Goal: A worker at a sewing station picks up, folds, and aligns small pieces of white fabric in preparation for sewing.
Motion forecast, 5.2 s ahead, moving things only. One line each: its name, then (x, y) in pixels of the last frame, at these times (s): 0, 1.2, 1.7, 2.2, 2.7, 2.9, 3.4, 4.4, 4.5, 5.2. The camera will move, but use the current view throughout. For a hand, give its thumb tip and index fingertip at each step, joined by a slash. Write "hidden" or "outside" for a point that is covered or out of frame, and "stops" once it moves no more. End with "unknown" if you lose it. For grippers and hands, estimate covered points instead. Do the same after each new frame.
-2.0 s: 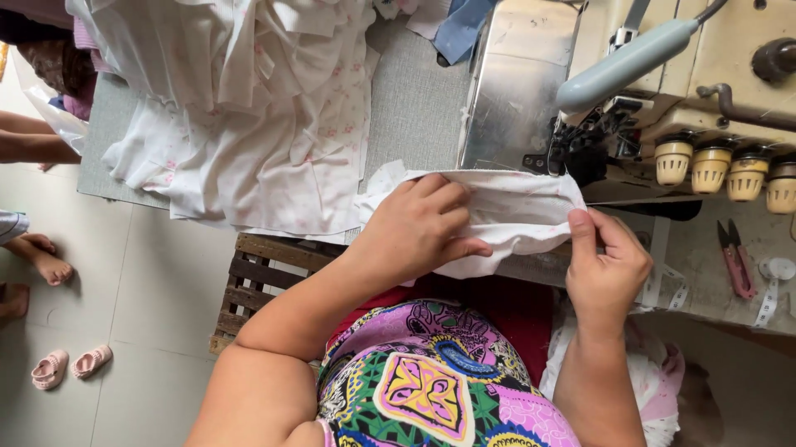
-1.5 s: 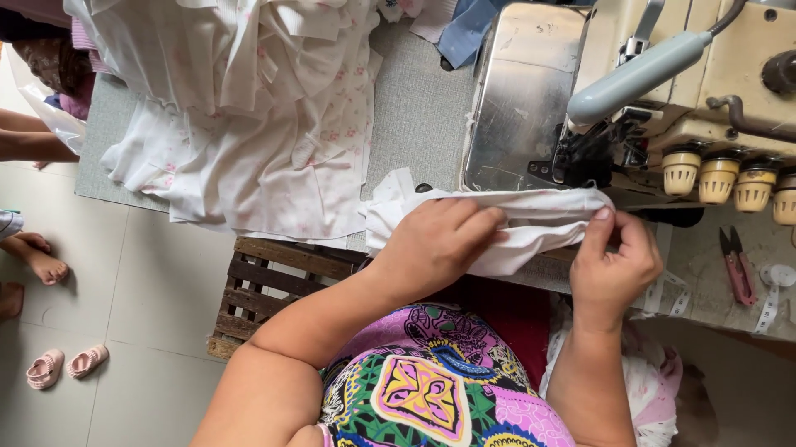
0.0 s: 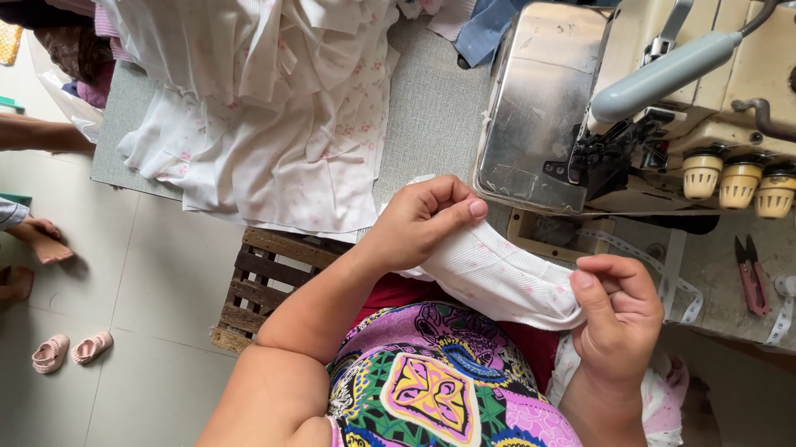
white floral garment with neckband: (483, 267) (482, 261) (485, 273) (502, 267) (499, 273) (473, 263) (488, 268) (466, 267) (469, 265) (440, 222)
left hand: (481, 208)/(475, 216) (495, 256)/(509, 232) (500, 243)/(499, 240) (515, 271)/(511, 261) (491, 270)/(506, 228) (455, 228)/(465, 204) (473, 212)/(467, 225) (496, 209)/(484, 216) (482, 225)/(496, 210) (523, 170)/(533, 126)
right hand: (580, 274)/(587, 263) (504, 275)/(510, 265) (539, 273)/(534, 267) (543, 292)/(557, 256) (566, 295)/(568, 276) (538, 302)/(561, 283) (603, 287)/(593, 273) (508, 284)/(500, 292) (521, 273)/(530, 253) (504, 277)/(545, 253)

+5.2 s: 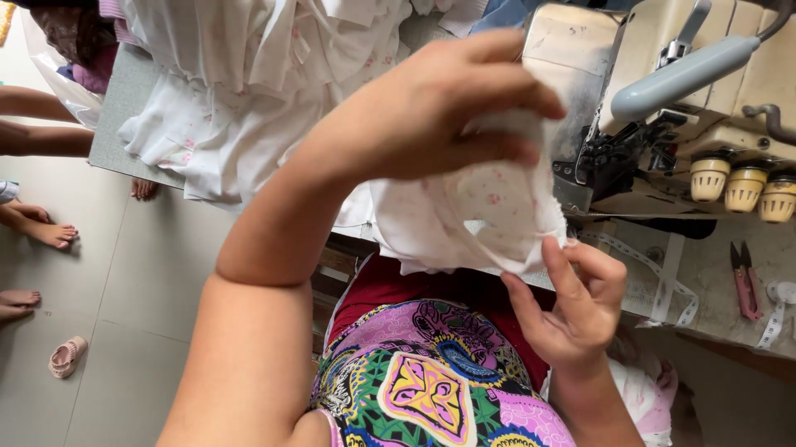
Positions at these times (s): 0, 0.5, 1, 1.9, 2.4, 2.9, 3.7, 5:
white floral garment with neckband: (454, 211) (443, 201) (430, 186) (423, 192) (492, 216) (496, 223) (516, 197) (499, 223)
left hand: (544, 158)/(556, 115) (528, 142)/(542, 123) (421, 212)/(422, 223) (399, 203)/(403, 204) (553, 153)/(556, 155) (570, 150)/(558, 145) (593, 106)/(605, 83) (564, 185)/(562, 169)
right hand: (512, 270)/(555, 245) (541, 204)/(532, 197) (479, 218)/(473, 215) (487, 238)/(482, 251) (571, 248)/(582, 241) (557, 232)/(545, 235) (589, 209)/(583, 202) (575, 259)/(569, 245)

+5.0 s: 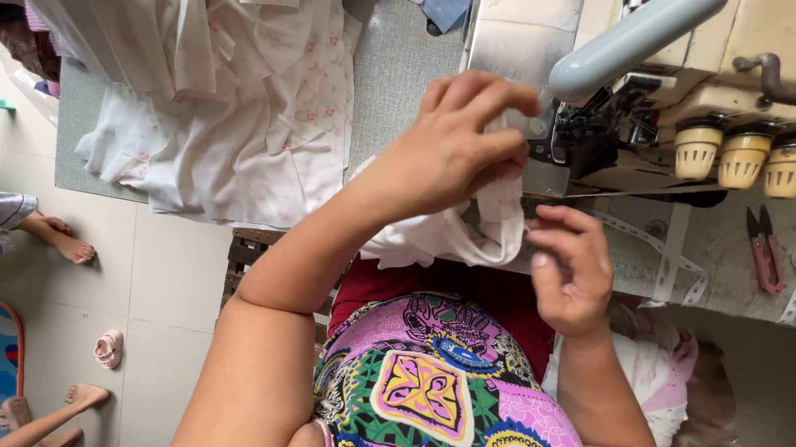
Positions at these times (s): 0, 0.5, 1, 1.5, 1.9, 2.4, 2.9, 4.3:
white floral garment with neckband: (448, 223) (449, 222) (471, 198) (478, 186) (469, 183) (462, 144) hidden hidden
stack of white floral fabric strips: hidden hidden hidden hidden hidden hidden (403, 262) (468, 278)
left hand: (518, 174)/(512, 156) (510, 162)/(504, 155) (558, 90)/(544, 69) (577, 78)/(551, 57) (553, 85)/(540, 60) (454, 193)/(508, 169) (306, 115)/(338, 107) (319, 205)/(317, 187)
right hand: (543, 253)/(535, 238) (543, 215)/(552, 212) (551, 201)/(559, 186) (565, 206)/(556, 179) (559, 212)/(554, 182) (464, 278)/(464, 255) (439, 263)/(458, 249) (626, 279)/(658, 247)

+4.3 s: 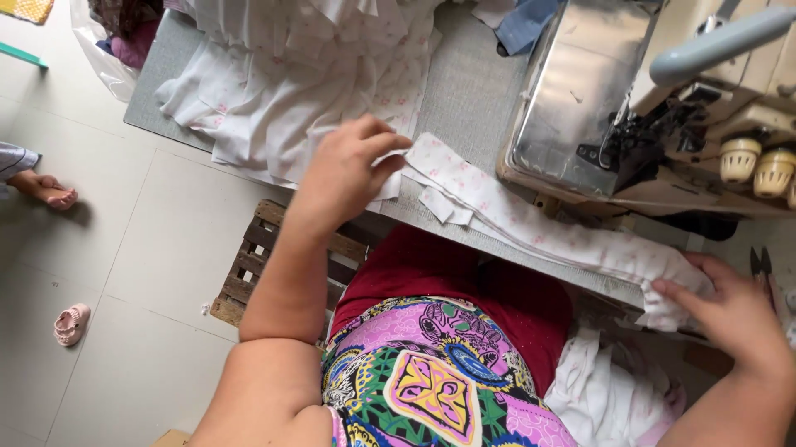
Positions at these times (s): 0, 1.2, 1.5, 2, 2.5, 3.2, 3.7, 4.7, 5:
stack of white floral fabric strips: (541, 236) (532, 178) stops
single white ribbed fabric strip: (541, 230) (534, 188) (536, 186) (553, 213) (567, 244) (620, 172) (627, 162) (566, 197) (677, 224)
left hand: (407, 160)/(409, 144) (383, 112)/(390, 101) (371, 105)/(366, 107) (582, 210)/(592, 201) (558, 219)/(561, 226) (603, 134)/(600, 128) (609, 122)/(606, 113) (562, 228)/(559, 225) (592, 236)/(585, 231)
right hand: (656, 281)/(683, 260) (702, 262)/(702, 247) (703, 278)/(722, 273) (584, 238)/(561, 232) (594, 264)/(604, 247) (658, 182)/(676, 175) (667, 169)/(689, 174) (571, 210)/(560, 205) (703, 223)/(704, 228)

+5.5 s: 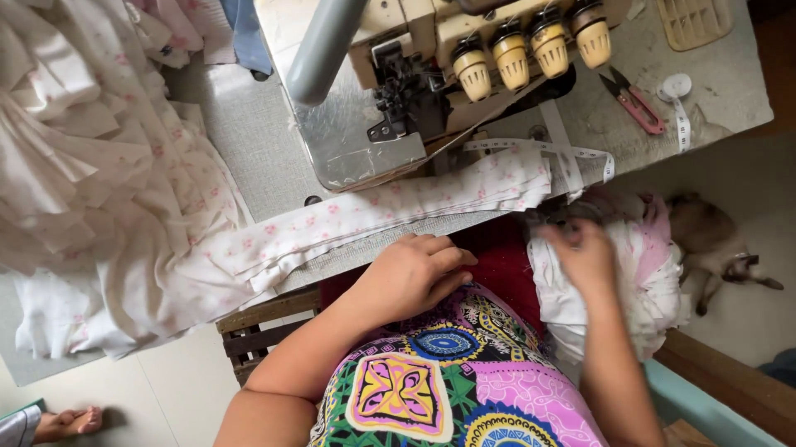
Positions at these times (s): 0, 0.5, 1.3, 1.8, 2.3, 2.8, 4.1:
single white ribbed fabric strip: (555, 236) (650, 409) (431, 263) (423, 271) (448, 246) hidden (443, 288)
white floral garment body: (578, 292) (560, 325) (317, 241) (280, 197) (314, 184) (271, 197) (278, 188)
left hand: (470, 275)/(471, 263) (467, 325)/(502, 298) (248, 231)/(270, 207) (341, 151)/(318, 106) (322, 157)/(317, 148) (158, 224)/(160, 234) (386, 295)/(390, 259)
right hand: (540, 229)/(568, 227) (736, 381)/(724, 366) (406, 210)/(410, 197) (421, 201)/(431, 180) (437, 185)/(450, 166) (414, 255)/(404, 241) (497, 264)/(494, 250)

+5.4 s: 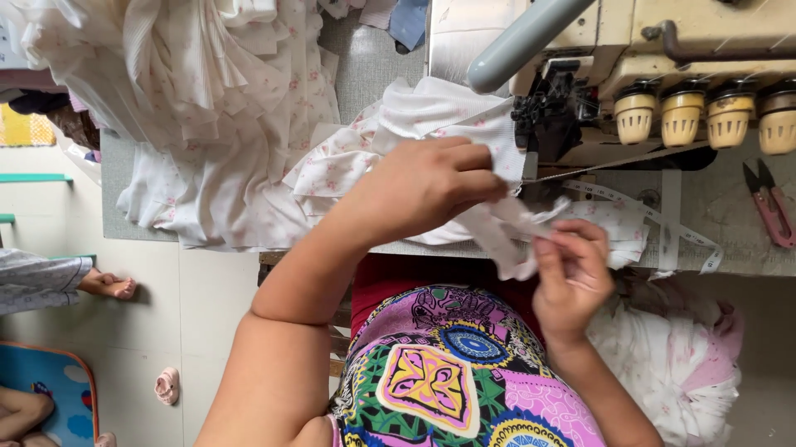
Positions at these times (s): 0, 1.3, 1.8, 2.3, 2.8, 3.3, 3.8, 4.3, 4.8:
single white ribbed fabric strip: (510, 230) (493, 199) (501, 184) (495, 172) (485, 158) (483, 167) (484, 166) (460, 182) (453, 250)
white floral garment body: (404, 143) (413, 191) (385, 165) (374, 160) (384, 171) (378, 167) (366, 158) (359, 191) (337, 151)
left hand: (502, 191)/(488, 193) (520, 144)/(514, 140) (500, 105)/(496, 99) (502, 77)/(511, 69) (474, 79)/(474, 78) (505, 78)/(484, 69) (494, 59)/(483, 57) (441, 159)/(450, 150) (439, 236)/(459, 241)
right hand: (542, 236)/(548, 239) (499, 225)/(508, 210) (531, 213)/(542, 206) (523, 195)/(557, 190) (520, 198)/(534, 192) (521, 195)/(513, 167) (508, 194)/(526, 155) (449, 239)/(476, 222) (460, 330)/(461, 321)

